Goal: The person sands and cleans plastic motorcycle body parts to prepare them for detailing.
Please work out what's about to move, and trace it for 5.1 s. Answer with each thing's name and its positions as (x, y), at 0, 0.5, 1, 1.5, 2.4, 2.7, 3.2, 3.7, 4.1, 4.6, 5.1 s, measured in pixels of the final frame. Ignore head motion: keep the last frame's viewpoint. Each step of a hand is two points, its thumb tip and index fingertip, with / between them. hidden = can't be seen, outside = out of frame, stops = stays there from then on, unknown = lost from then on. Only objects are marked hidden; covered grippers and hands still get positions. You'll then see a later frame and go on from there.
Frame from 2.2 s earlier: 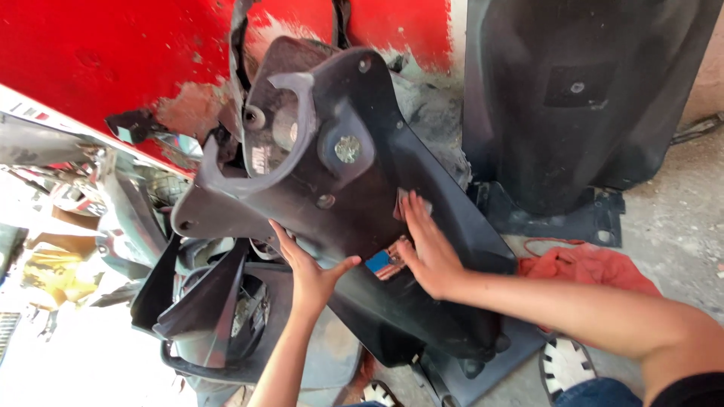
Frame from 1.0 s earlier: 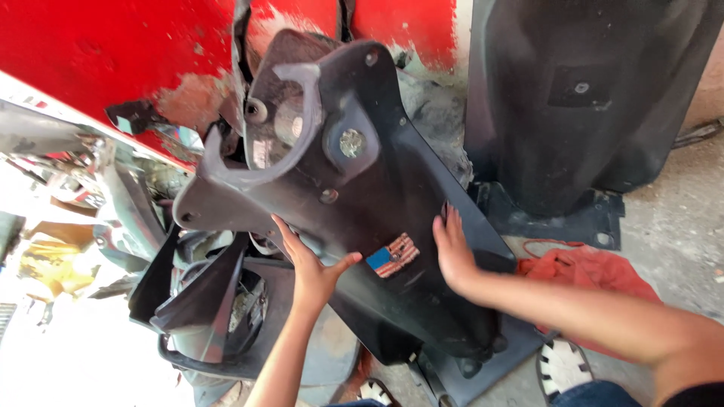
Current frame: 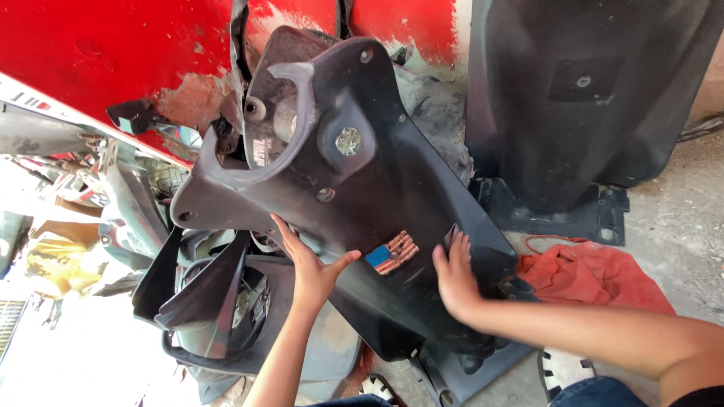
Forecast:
small gray sandpaper piece: (454, 236) (447, 216) (381, 219) (355, 195) (346, 161) (352, 152) (344, 157) (341, 156) (335, 147) (343, 113) (352, 123)
right hand: (438, 249)/(461, 233) (437, 230)/(455, 210) (391, 255)/(386, 212) (357, 217)/(344, 196) (358, 194)/(338, 173) (385, 189)/(340, 160) (380, 185)/(335, 167) (377, 190)/(337, 167) (368, 180)/(330, 162) (378, 146)/(344, 128) (389, 161)/(348, 142)

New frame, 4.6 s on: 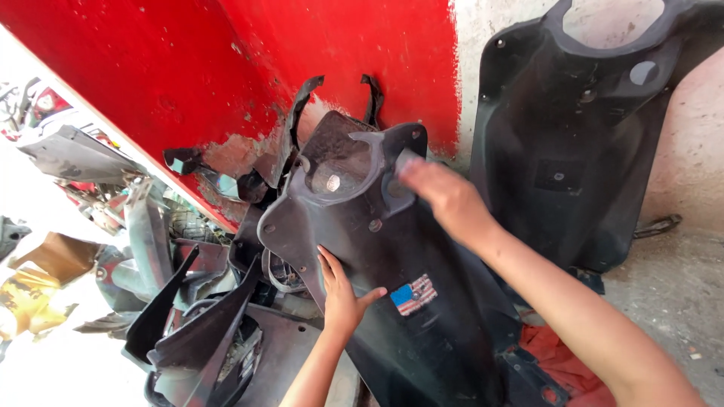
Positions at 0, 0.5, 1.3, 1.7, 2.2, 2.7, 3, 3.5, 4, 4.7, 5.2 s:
black plastic leg shield with flag sticker: (398, 258) (401, 258) (397, 257) (395, 258) (395, 256) (397, 258) (397, 260) (414, 234) (415, 226) (410, 219) (412, 218)
small gray sandpaper piece: (407, 165) (410, 173) (380, 250) (366, 253) (346, 205) (345, 228) (337, 220) (382, 231) (392, 241) (382, 250) (394, 240)
left hand: (386, 291)/(318, 248) (387, 291)/(320, 245) (388, 291)/(321, 246) (388, 292)/(322, 248) (385, 296)/(325, 249) (351, 289)/(313, 243) (344, 287)/(311, 246) (372, 293)/(331, 257) (462, 302)/(399, 292) (450, 296)/(399, 283) (449, 296)/(400, 282)
right hand: (427, 192)/(405, 175) (431, 204)/(406, 185) (407, 267)/(381, 256) (397, 264)/(371, 256) (376, 230)/(348, 217) (372, 252)/(346, 237) (354, 251)/(336, 227) (411, 244)/(391, 229) (407, 256)/(400, 243) (401, 271)/(381, 255) (402, 256)/(392, 244)

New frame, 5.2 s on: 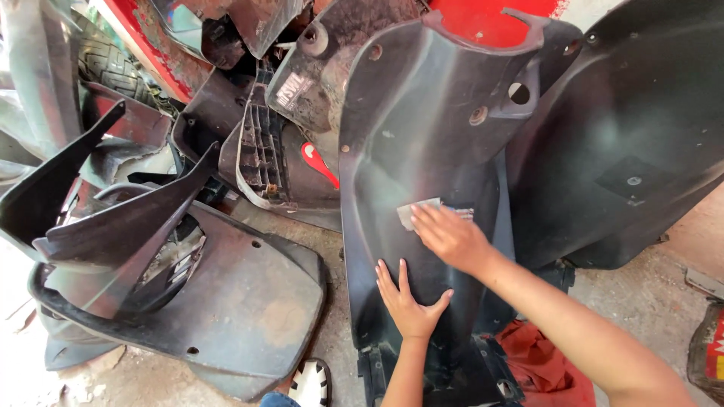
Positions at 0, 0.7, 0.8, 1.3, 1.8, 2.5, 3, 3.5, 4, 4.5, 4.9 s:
small gray sandpaper piece: (416, 213) (426, 206) (437, 192) (431, 215) (451, 216) (460, 225) (445, 239) (464, 190) (467, 168) (408, 220) (393, 221)
left hand: (450, 289)/(400, 260) (450, 289)/(399, 261) (449, 289)/(399, 260) (448, 288)/(399, 261) (449, 288)/(400, 261) (449, 292)/(397, 263) (449, 295)/(398, 266) (448, 297)/(396, 267) (449, 296)/(386, 269) stops
right hand: (420, 234)/(414, 217) (411, 251)/(421, 200) (420, 254)/(422, 203) (417, 236)/(430, 225) (437, 250)/(443, 235) (462, 243)/(455, 227) (434, 262)/(436, 247) (453, 227)/(446, 200) (457, 206)/(452, 173) (409, 254)/(397, 232) (398, 243)/(388, 221)

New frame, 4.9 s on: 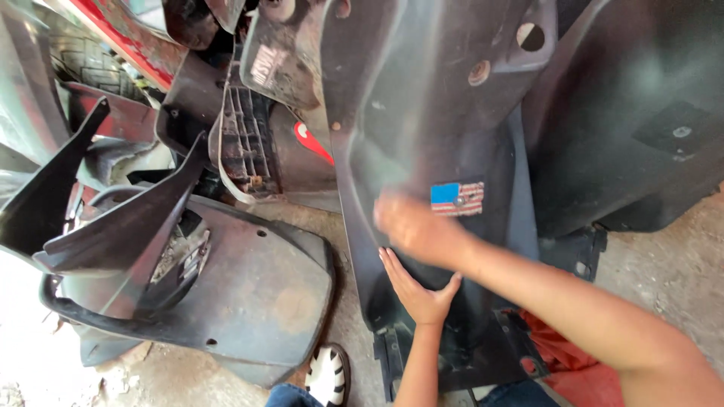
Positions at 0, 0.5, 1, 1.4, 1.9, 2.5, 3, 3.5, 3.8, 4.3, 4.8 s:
small gray sandpaper piece: (386, 205) (377, 195) (370, 161) (361, 159) (369, 104) (359, 115) (361, 132) (358, 162) (365, 87) (364, 130) (383, 54)
right hand: (394, 227)/(380, 205) (385, 225)/(375, 207) (369, 184)/(370, 180) (367, 187)/(354, 168) (372, 139)/(364, 106) (357, 144)/(351, 124) (361, 167)/(362, 155) (359, 185)/(351, 166) (369, 133)/(363, 101) (362, 164)/(357, 149) (389, 120)/(377, 92)

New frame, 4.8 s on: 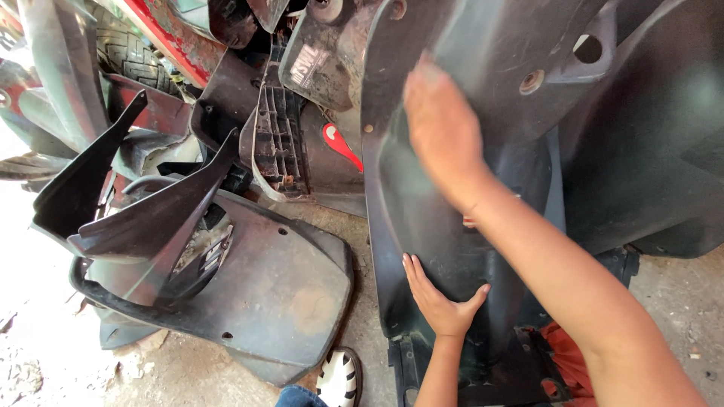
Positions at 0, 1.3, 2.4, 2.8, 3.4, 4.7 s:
small gray sandpaper piece: (423, 67) (432, 91) (450, 159) (429, 208) (457, 170) (398, 144)
right hand: (423, 131)/(413, 103) (421, 137)/(416, 112) (438, 211)/(425, 191) (429, 238)/(419, 218) (453, 205)/(445, 190) (398, 178)/(395, 159)

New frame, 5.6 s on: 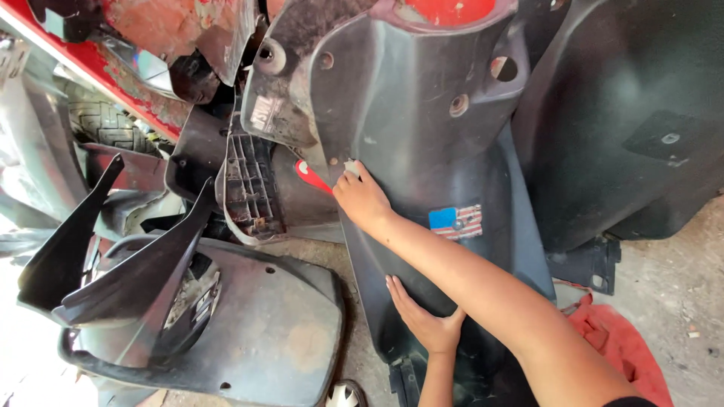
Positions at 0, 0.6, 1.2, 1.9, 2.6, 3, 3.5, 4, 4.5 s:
small gray sandpaper piece: (353, 170) (351, 168) (353, 180) (354, 178) (359, 205) (361, 225) (355, 209) (352, 196) (355, 179)
right hand: (349, 199)/(342, 185) (348, 197)/(347, 192) (354, 213)/(353, 210) (357, 211)/(357, 206) (373, 227)/(368, 217) (377, 255)/(371, 245) (369, 235)/(369, 231) (360, 229)/(349, 210) (362, 213)/(354, 197)

